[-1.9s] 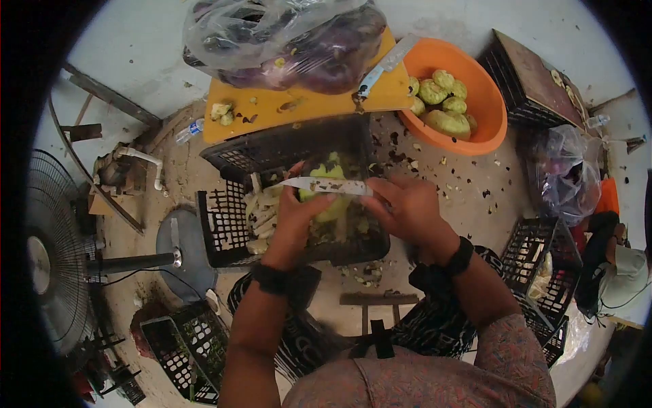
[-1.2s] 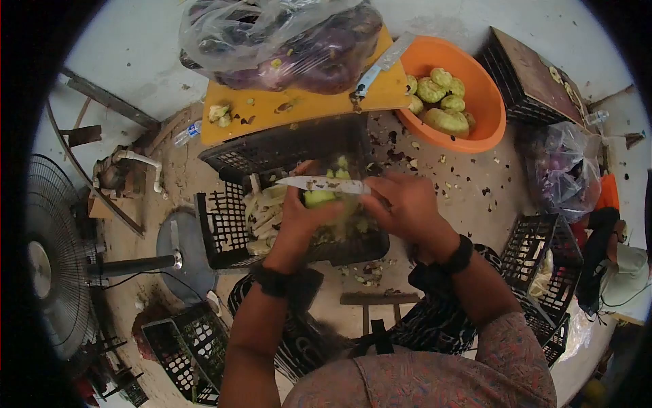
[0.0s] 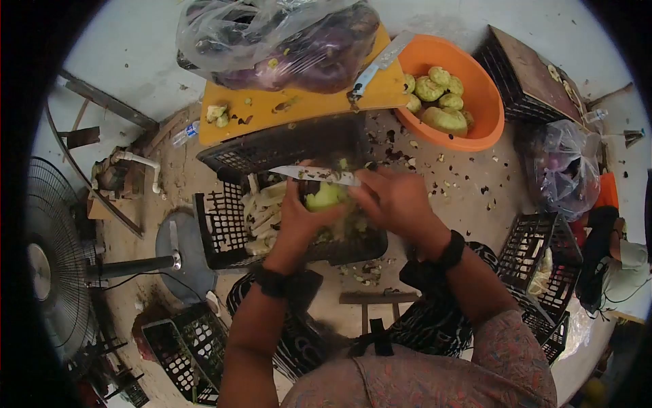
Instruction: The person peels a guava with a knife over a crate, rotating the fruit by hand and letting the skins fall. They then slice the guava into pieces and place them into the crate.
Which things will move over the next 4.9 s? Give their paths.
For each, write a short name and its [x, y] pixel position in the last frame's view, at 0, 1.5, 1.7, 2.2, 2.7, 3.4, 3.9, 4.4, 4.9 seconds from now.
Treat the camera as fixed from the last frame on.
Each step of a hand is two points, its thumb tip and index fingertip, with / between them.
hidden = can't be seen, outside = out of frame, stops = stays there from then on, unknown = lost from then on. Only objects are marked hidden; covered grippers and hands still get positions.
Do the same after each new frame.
left hand: [338, 207]/[313, 164] [302, 187]/[313, 167] [307, 189]/[313, 166] [312, 193]/[311, 166] [301, 188]/[307, 165] [313, 202]/[314, 172] [306, 192]/[305, 165] [309, 192]/[306, 165] [313, 195]/[305, 162]
right hand: [355, 194]/[360, 179] [355, 200]/[361, 185] [358, 200]/[364, 186] [353, 198]/[360, 186] [358, 197]/[366, 187] [353, 189]/[361, 182] [359, 202]/[361, 185] [359, 200]/[367, 193] [357, 201]/[359, 187]

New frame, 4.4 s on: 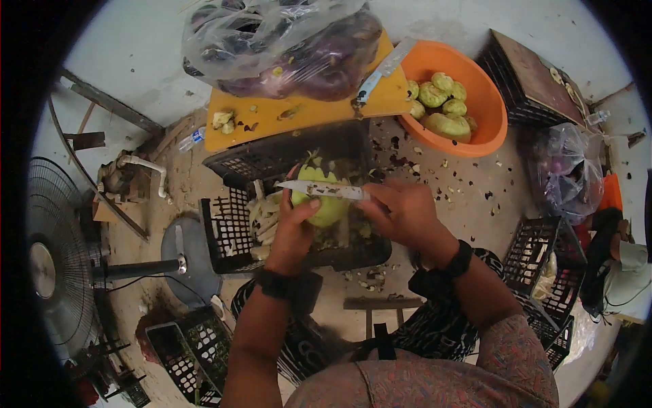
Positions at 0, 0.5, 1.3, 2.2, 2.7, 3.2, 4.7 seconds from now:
partly peeled round green fruit: [320, 200] [323, 200] [332, 197] [332, 190] [335, 192] [336, 199] [315, 204]
pointed knife with dark handle: [332, 190] [332, 190] [341, 181] [359, 164] [348, 190] [344, 185] [331, 190]
left hand: [314, 199]/[311, 172] [318, 202]/[310, 169] [336, 203]/[315, 165] [321, 191]/[327, 169] [316, 191]/[334, 172] [307, 193]/[330, 178] [289, 204]/[309, 182]
right hand: [362, 207]/[370, 199] [360, 208]/[362, 194] [366, 200]/[376, 194] [380, 186]/[388, 185] [372, 208]/[374, 190] [371, 206]/[374, 189] [360, 207]/[365, 194]

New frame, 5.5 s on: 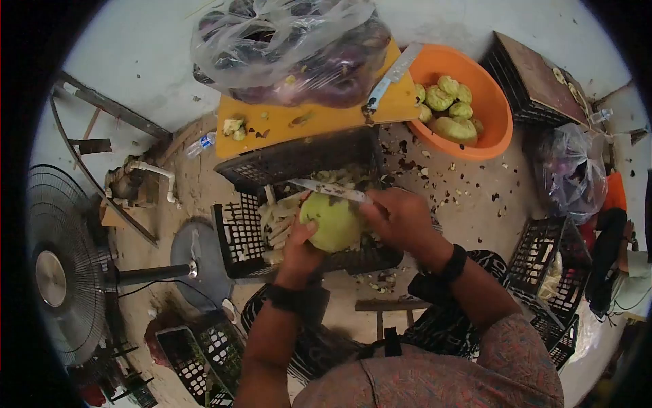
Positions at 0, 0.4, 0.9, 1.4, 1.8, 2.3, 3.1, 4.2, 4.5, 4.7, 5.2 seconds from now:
partly peeled round green fruit: [331, 220] [324, 212] [323, 209] [322, 210] [323, 211] [326, 213] [320, 207] [322, 210] [326, 211] [328, 211] [321, 211]
left hand: [308, 220]/[323, 197] [287, 203]/[316, 186] [285, 207]/[312, 186] [294, 211]/[313, 189] [294, 211]/[315, 191] [296, 213]/[319, 191] [281, 201]/[314, 178] [282, 199]/[321, 182] [285, 201]/[320, 184] [286, 201]/[320, 185] [277, 200]/[311, 184]

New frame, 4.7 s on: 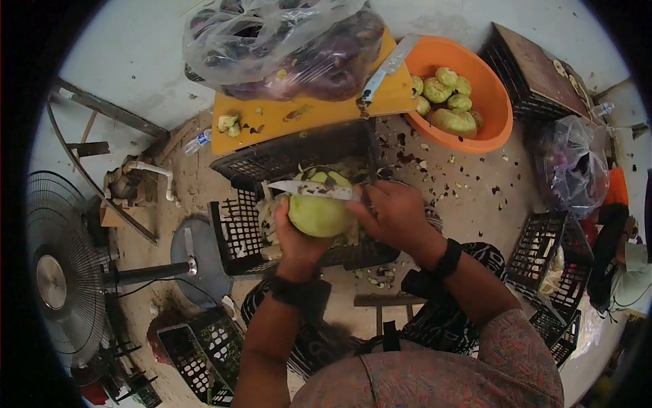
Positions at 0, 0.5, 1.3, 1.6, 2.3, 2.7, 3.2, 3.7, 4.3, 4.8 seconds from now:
pointed knife with dark handle: [324, 191] [331, 190] [329, 194] [332, 204] [335, 207] [335, 209] [330, 206] [332, 204] [327, 197] [334, 185]
right hand: [352, 207]/[365, 199] [358, 206]/[369, 196] [359, 207]/[374, 199] [360, 215]/[366, 198] [363, 217]/[372, 203] [364, 218]/[370, 201] [358, 217]/[367, 201] [360, 214]/[373, 201] [357, 212]/[369, 196] [362, 201]/[375, 189]

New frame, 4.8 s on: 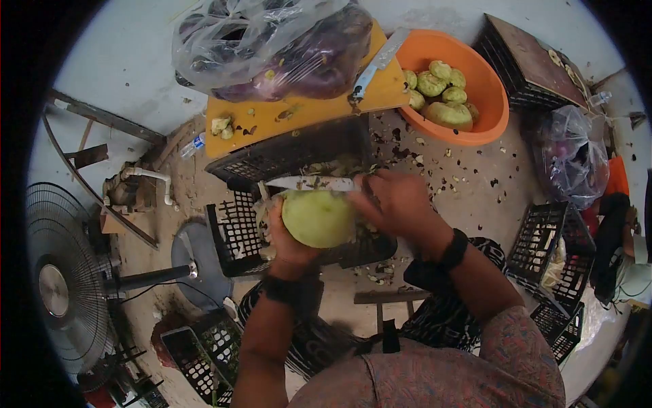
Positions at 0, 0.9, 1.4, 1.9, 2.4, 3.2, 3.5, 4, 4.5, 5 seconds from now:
partly peeled round green fruit: [318, 216] [322, 203] [321, 202] [321, 201] [320, 203] [317, 200] [316, 201] [326, 210] [310, 203] [308, 202]
pointed knife with dark handle: [323, 184] [325, 198] [327, 199] [325, 202] [322, 205] [323, 201] [320, 197] [327, 174] [330, 199] [331, 200]
left hand: [272, 198]/[311, 183] [298, 209]/[313, 185] [305, 210]/[308, 188] [308, 212]/[306, 190] [312, 211]/[303, 187] [305, 210]/[303, 184] [309, 211]/[304, 185] [320, 215]/[312, 185] [296, 206]/[300, 184] [291, 206]/[295, 182]
right hand: [352, 199]/[365, 186] [352, 211]/[362, 198] [354, 212]/[369, 204] [351, 215]/[366, 205] [350, 217]/[367, 208] [351, 214]/[366, 206] [347, 211]/[363, 204] [354, 191]/[371, 190] [357, 210]/[370, 200] [356, 210]/[365, 198]

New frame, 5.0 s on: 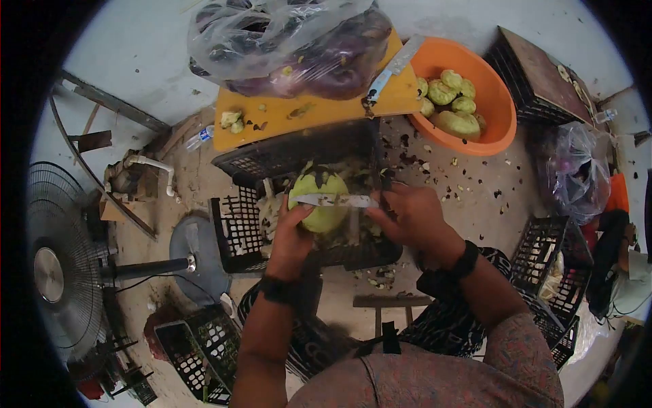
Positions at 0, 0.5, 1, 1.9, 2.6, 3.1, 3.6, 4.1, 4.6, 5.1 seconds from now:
partly peeled round green fruit: [320, 202] [329, 207] [320, 203] [316, 200] [320, 200] [321, 200] [335, 205] [336, 203] [336, 206] [327, 204]
pointed knife with dark handle: [344, 201] [339, 194] [354, 195] [367, 191] [375, 192] [381, 194] [370, 196] [358, 202] [337, 198] [345, 197]
left hand: [303, 204]/[308, 180] [319, 207]/[321, 186] [306, 203]/[309, 180] [308, 201]/[308, 177] [317, 201]/[307, 175] [318, 201]/[307, 176] [331, 207]/[321, 181] [329, 207]/[319, 179] [329, 208]/[324, 184] [315, 204]/[318, 185]
right hand: [369, 213]/[378, 201] [364, 209]/[377, 204] [378, 210]/[394, 208] [394, 208]/[407, 197] [400, 208]/[419, 203] [404, 210]/[423, 206] [392, 213]/[409, 213] [383, 219]/[398, 213] [361, 214]/[375, 209] [370, 213]/[386, 208]

